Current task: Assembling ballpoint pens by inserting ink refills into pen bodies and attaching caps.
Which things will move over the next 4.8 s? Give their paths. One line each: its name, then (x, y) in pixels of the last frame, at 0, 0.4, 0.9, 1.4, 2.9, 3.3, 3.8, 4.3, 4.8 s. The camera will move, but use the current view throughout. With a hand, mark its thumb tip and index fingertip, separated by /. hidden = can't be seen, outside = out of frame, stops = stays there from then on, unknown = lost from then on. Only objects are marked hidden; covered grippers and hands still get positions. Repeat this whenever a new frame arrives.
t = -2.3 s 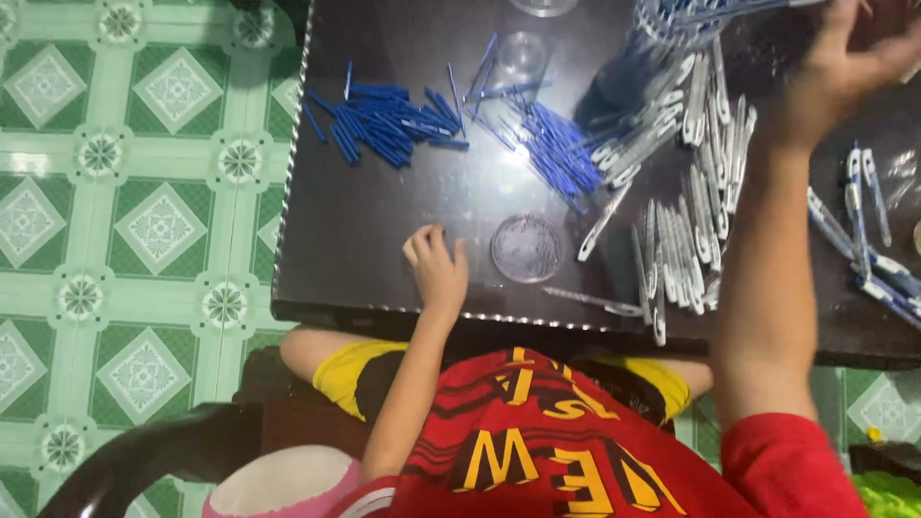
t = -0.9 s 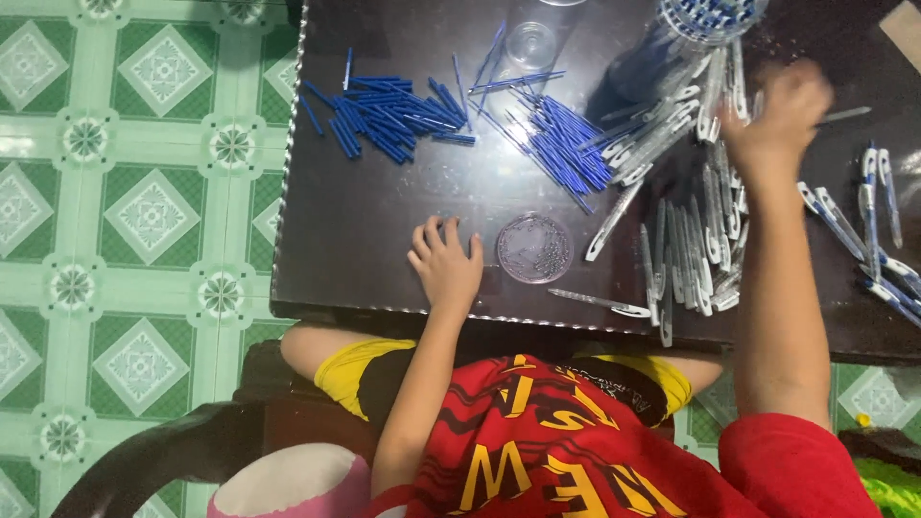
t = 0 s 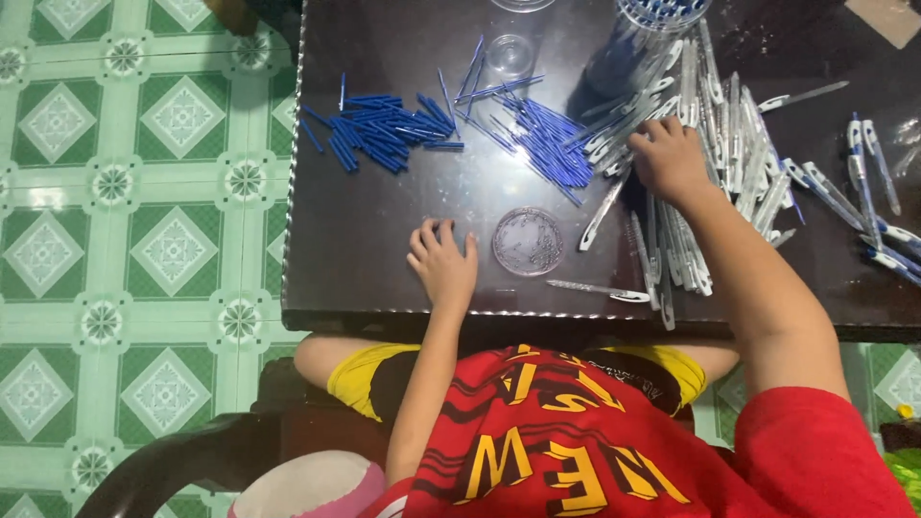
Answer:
clear pen barrel with white clip: hidden (678, 157) (643, 236) (613, 257) (588, 283) (592, 281) (567, 284) (568, 295) (580, 285)
left hand: (469, 237)/(451, 225) (500, 201)/(505, 194) (532, 177)/(535, 168) (537, 231)/(542, 217) (531, 240)/(528, 232) (529, 235)/(530, 226) (544, 236)/(542, 225) (556, 250)/(556, 239) (568, 252)/(568, 248)
right hand: (641, 153)/(634, 143) (670, 158)/(677, 146) (662, 261)/(679, 260) (620, 279)/(602, 276) (584, 288)/(581, 278) (591, 276)/(586, 266) (564, 277)/(554, 243) (557, 280)/(555, 249) (567, 280)/(567, 254)

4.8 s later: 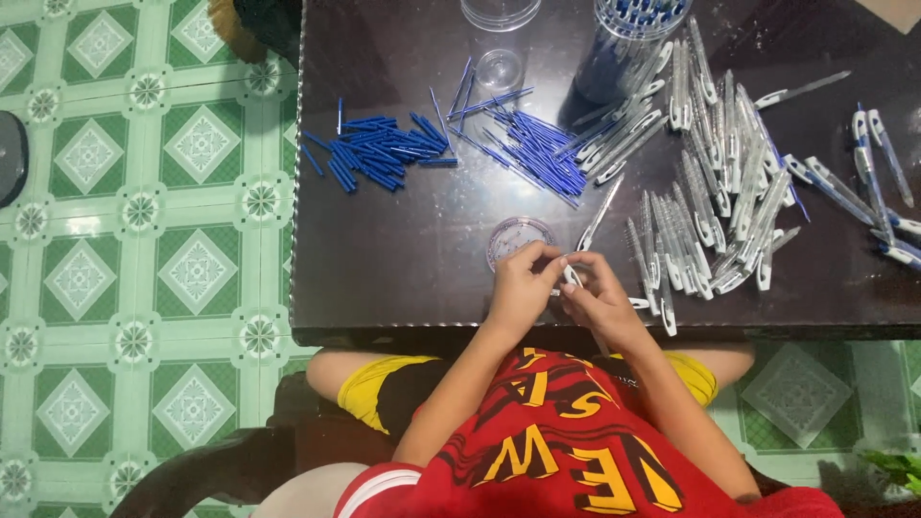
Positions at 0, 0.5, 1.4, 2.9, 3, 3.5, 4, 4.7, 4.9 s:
clear pen barrel with white clip: (578, 291) (571, 287) (606, 292) (574, 289) (576, 288) (576, 292) (578, 299) (567, 301) (566, 302)
thin blue ink refill: hidden hidden hidden (504, 196) (505, 198) (504, 207) (506, 213) (508, 222) (511, 222)
left hand: (564, 258)/(564, 255) (546, 264)/(545, 253) (477, 163)/(484, 155) (492, 192)/(499, 196) (494, 195)/(501, 198) (489, 202)/(497, 203) (500, 211)/(503, 213) (518, 231)/(500, 215) (524, 231)/(516, 220)
right hand: (565, 286)/(564, 260) (555, 285)/(551, 261) (594, 261)/(596, 239) (557, 256)/(557, 231) (560, 258)/(560, 233) (559, 261)/(557, 235) (558, 266)/(555, 241) (548, 273)/(543, 246) (547, 270)/(542, 246)

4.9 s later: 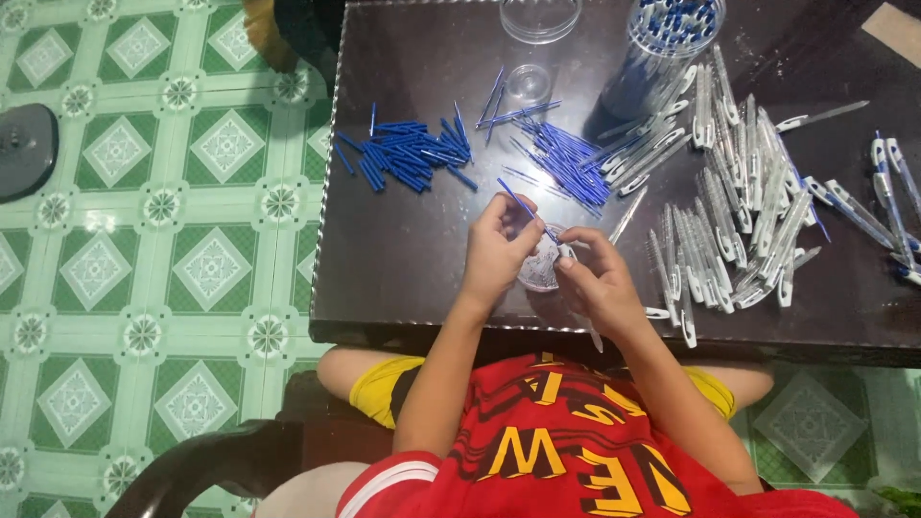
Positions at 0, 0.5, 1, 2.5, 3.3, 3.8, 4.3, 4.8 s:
clear pen barrel with white clip: (578, 292) (572, 296) (575, 296) (573, 289) (585, 279) (553, 296) stops
thin blue ink refill: (530, 213) (524, 226) (530, 232) (565, 214) (581, 214) (518, 231) (499, 254) (505, 251)
short blue pen plunger cap: (462, 178) (462, 178) (462, 178) (462, 178) (464, 189) (458, 197) (454, 213) (459, 209)
left hand: (542, 222)/(534, 212) (551, 246)/(549, 239) (552, 256)/(542, 240) (516, 206)/(518, 208) (482, 189)/(464, 187) (465, 205)/(462, 200) (459, 210)/(463, 210) (464, 206)/(470, 203)
right hand: (562, 261)/(558, 238) (552, 269)/(554, 250) (554, 280)/(556, 253) (571, 249)/(576, 234) (585, 245)/(590, 230) (535, 268)/(534, 253) (523, 283)/(518, 268) (529, 281)/(524, 265)

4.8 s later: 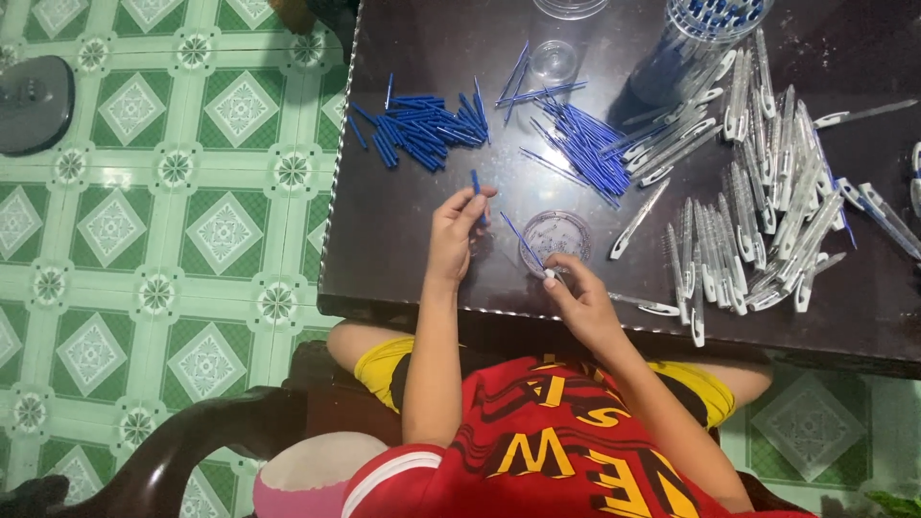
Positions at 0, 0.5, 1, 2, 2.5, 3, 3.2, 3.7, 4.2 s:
clear pen barrel with white clip: (566, 292) (574, 292) (578, 294) (580, 284) (574, 288) (569, 276) (692, 185) outside hidden
short blue pen plunger cap: (479, 197) (483, 209) (490, 211) hidden hidden (546, 257) hidden hidden hidden
left hand: (484, 194)/(491, 190) (481, 211)/(493, 201) (489, 210)/(500, 211) (562, 234)/(574, 227) (571, 237)/(593, 210) (512, 213)/(556, 195) (494, 211)/(487, 204) (493, 218)/(490, 216) (495, 218)/(490, 218)
right hand: (546, 276)/(542, 258) (555, 274)/(553, 257) (557, 285)/(553, 267) (560, 277)/(565, 253) (555, 281)/(555, 272) (549, 272)/(553, 267) (652, 179)/(664, 182) outside (768, 12)/outside

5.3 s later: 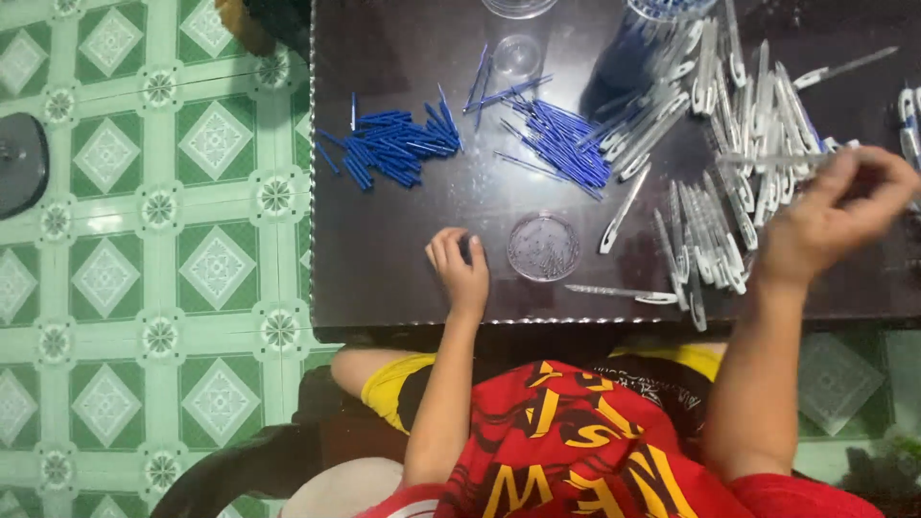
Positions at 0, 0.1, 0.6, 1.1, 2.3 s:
clear pen barrel with white clip: (784, 160) (764, 203) (535, 417) (561, 385) (574, 285)
left hand: (474, 238)/(467, 236) (493, 249)/(488, 244) (532, 248)/(534, 244) (551, 244)/(549, 229) (543, 265)/(554, 242)
right hand: (838, 159)/(847, 158) (862, 203)/(872, 204) (587, 382)/(564, 373) (568, 385)/(552, 383) (577, 283)/(558, 250)

